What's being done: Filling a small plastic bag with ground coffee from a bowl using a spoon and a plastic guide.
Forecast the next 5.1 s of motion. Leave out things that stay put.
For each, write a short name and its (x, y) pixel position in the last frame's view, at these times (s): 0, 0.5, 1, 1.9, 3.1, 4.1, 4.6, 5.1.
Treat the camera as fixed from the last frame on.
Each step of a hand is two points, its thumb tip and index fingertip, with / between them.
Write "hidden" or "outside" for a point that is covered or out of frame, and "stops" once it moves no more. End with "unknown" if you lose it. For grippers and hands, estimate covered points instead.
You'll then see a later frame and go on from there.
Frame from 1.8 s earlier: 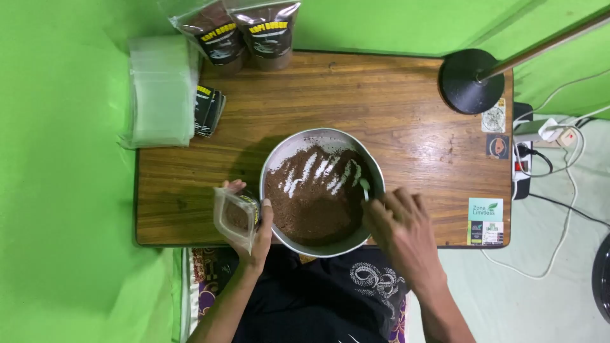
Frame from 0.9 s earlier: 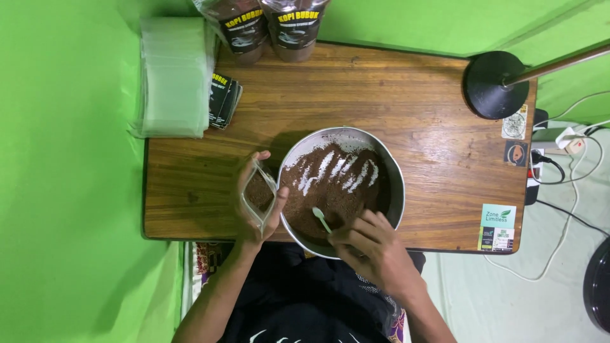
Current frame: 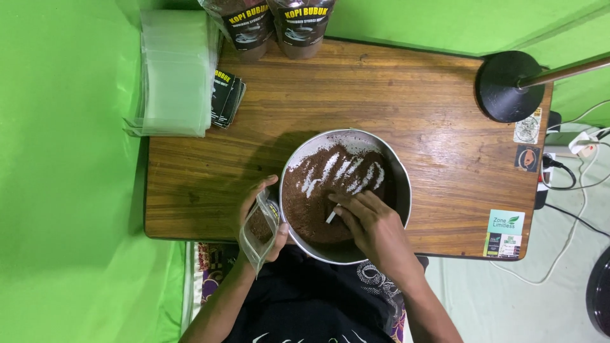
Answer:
clear zip pouch partly filled with coffee: (261, 227) (262, 226) (260, 228) (302, 240) (268, 215) (293, 225) (273, 227) (301, 230)
small pale plastic spoon: (334, 213) (344, 206) (358, 210) (324, 244) (361, 212) (348, 237) (346, 221) (389, 216)
left hand: (288, 223)/(266, 185) (288, 225)/(268, 185) (287, 230)/(263, 186) (317, 258)/(289, 211) (288, 218)/(259, 178) (310, 222)/(277, 191) (283, 232)/(257, 195) (301, 251)/(285, 199)
right hand: (334, 210)/(332, 207) (349, 203)/(346, 201) (363, 210)/(360, 195) (359, 261)/(362, 274) (376, 207)/(376, 199) (392, 237)/(390, 256) (350, 218)/(357, 222) (417, 211)/(419, 198)

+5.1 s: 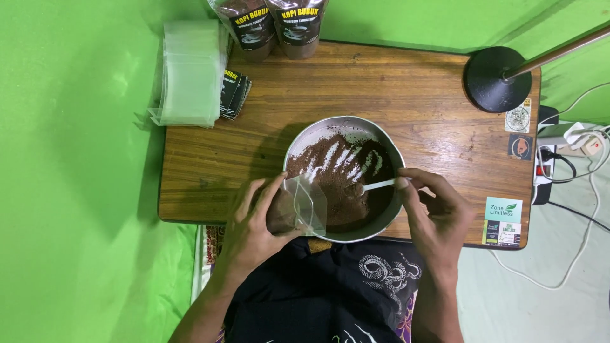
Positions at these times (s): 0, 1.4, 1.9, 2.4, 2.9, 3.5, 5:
clear zip pouch partly filled with coffee: (297, 206) (294, 216) (302, 207) (261, 212) (293, 216) (301, 209) (298, 207)
small pale plastic spoon: (376, 186) (369, 189) (324, 204) (343, 203) (360, 193) (320, 206) (353, 192)
left hand: (299, 228)/(282, 175) (315, 233)/(284, 183) (317, 229)/(287, 177) (287, 246)/(266, 183) (313, 248)/(285, 184) (323, 236)/(286, 180) (317, 235)/(282, 177)
right hand: (400, 179)/(402, 168) (388, 185)/(386, 181) (352, 213)/(351, 217) (355, 203)/(356, 200) (379, 191)/(376, 187) (351, 222)/(348, 218) (386, 191)/(382, 194)

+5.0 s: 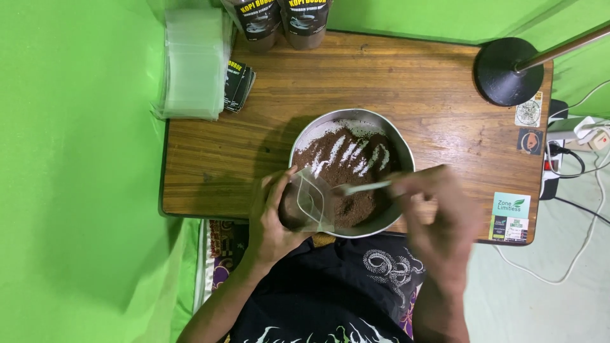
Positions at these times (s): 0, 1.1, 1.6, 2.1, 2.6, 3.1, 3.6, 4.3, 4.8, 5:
clear zip pouch partly filled with coffee: (306, 202) (288, 200) (303, 204) (241, 197) (310, 202) (287, 199) (268, 200) (285, 197) (260, 213) (284, 216)
small pale plastic spoon: (363, 188) (373, 191) (329, 198) (347, 190) (395, 179) (376, 181) (358, 187) (374, 185) (349, 194) (372, 187)
left hand: (325, 230)/(289, 172) (309, 225)/(275, 171) (318, 225)/(288, 173) (259, 227)/(240, 167) (323, 227)/(298, 172) (309, 226)/(279, 171) (290, 224)/(256, 172) (307, 219)/(276, 169) (278, 249)/(254, 182) (306, 238)/(277, 181)
right hand: (397, 187)/(394, 189) (400, 192)/(395, 186) (357, 217)/(357, 217) (358, 190)/(356, 188) (435, 184)/(431, 173) (405, 184)/(400, 181) (380, 190)/(373, 184) (404, 198)/(412, 199) (366, 198)/(364, 194) (395, 190)/(391, 190)

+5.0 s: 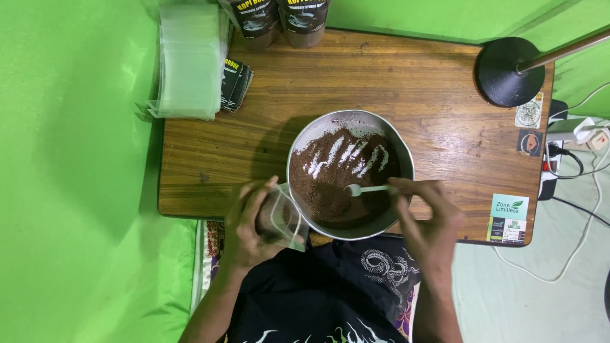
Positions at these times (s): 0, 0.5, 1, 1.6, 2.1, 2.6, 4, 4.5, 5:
clear zip pouch partly filled with coffee: (282, 217) (302, 209) (264, 222) (264, 221) (299, 211) (256, 209) (262, 192) (284, 194) (284, 193)
small pale plastic spoon: (371, 189) (337, 201) (346, 197) (358, 187) (350, 206) (354, 192) (335, 187) (368, 173) (362, 173)
left hand: (304, 240)/(274, 182) (319, 238)/(291, 177) (289, 254)/(264, 187) (290, 247)/(267, 185) (325, 233)/(284, 178) (288, 233)/(246, 180) (291, 216)/(252, 164) (308, 217)/(272, 162) (304, 212)/(270, 163)
right hand: (394, 192)/(390, 192) (368, 215)/(369, 219) (362, 201)/(359, 199) (378, 190)/(374, 185) (390, 215)/(389, 217) (375, 195)/(373, 192) (351, 187)/(350, 187) (396, 173)/(394, 165) (395, 175)/(395, 170)

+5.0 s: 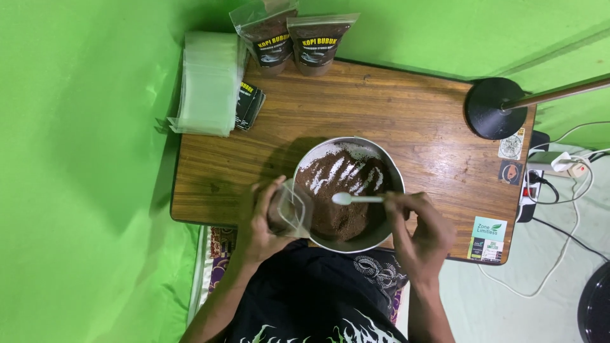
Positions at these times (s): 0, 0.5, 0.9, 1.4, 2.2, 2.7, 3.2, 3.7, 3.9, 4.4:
clear zip pouch partly filled with coffee: (290, 210) (275, 202) (290, 209) (304, 217) (291, 229) (310, 223) (304, 218) (307, 218) (307, 218) (276, 217)
small pale plastic spoon: (359, 199) (332, 201) (350, 199) (336, 221) (355, 203) (327, 218) (344, 205) (370, 201) (340, 219) (348, 202)
left hand: (307, 227)/(279, 183) (299, 227)/(269, 175) (306, 232)/(280, 181) (315, 235)/(299, 186) (314, 262)/(292, 196) (330, 234)/(303, 191) (326, 241)/(297, 187) (318, 233)/(296, 186) (320, 234)/(300, 186) (297, 243)/(273, 185)
right hand: (388, 203)/(388, 199) (345, 202)/(341, 199) (367, 201)/(365, 199) (369, 226)/(359, 235) (374, 205)/(372, 206) (361, 225)/(355, 233) (357, 206)/(356, 201) (394, 204)/(393, 198) (365, 223)/(362, 222) (363, 204)/(361, 200)

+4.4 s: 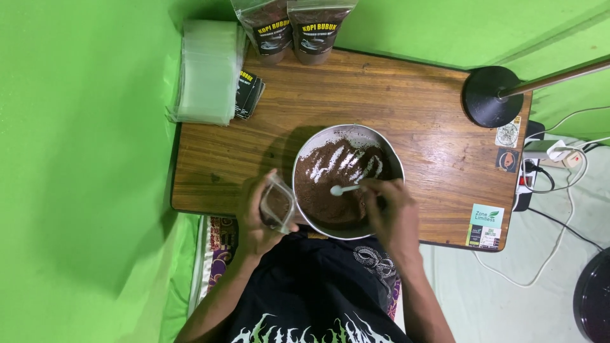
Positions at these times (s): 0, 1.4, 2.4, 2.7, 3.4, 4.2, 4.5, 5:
clear zip pouch partly filled with coffee: (277, 203) (274, 202) (282, 198) (285, 198) (288, 199) (300, 203) (301, 203) (268, 201)
small pale plastic spoon: (348, 189) (345, 191) (345, 192) (355, 190) (363, 187) (363, 192) (345, 195) (339, 200)
left hand: (299, 228)/(273, 172) (295, 230)/(270, 174) (305, 223)/(276, 171) (307, 224)/(275, 169) (310, 225)/(284, 171) (316, 230)/(293, 176) (318, 228)/(299, 177) (289, 232)/(263, 175)
right hand: (363, 190)/(361, 186) (353, 193)/(355, 193) (358, 193)/(355, 188) (373, 194)/(371, 193) (388, 189)/(385, 185) (385, 193)/(385, 188) (376, 205)/(368, 213) (350, 200)/(353, 203)

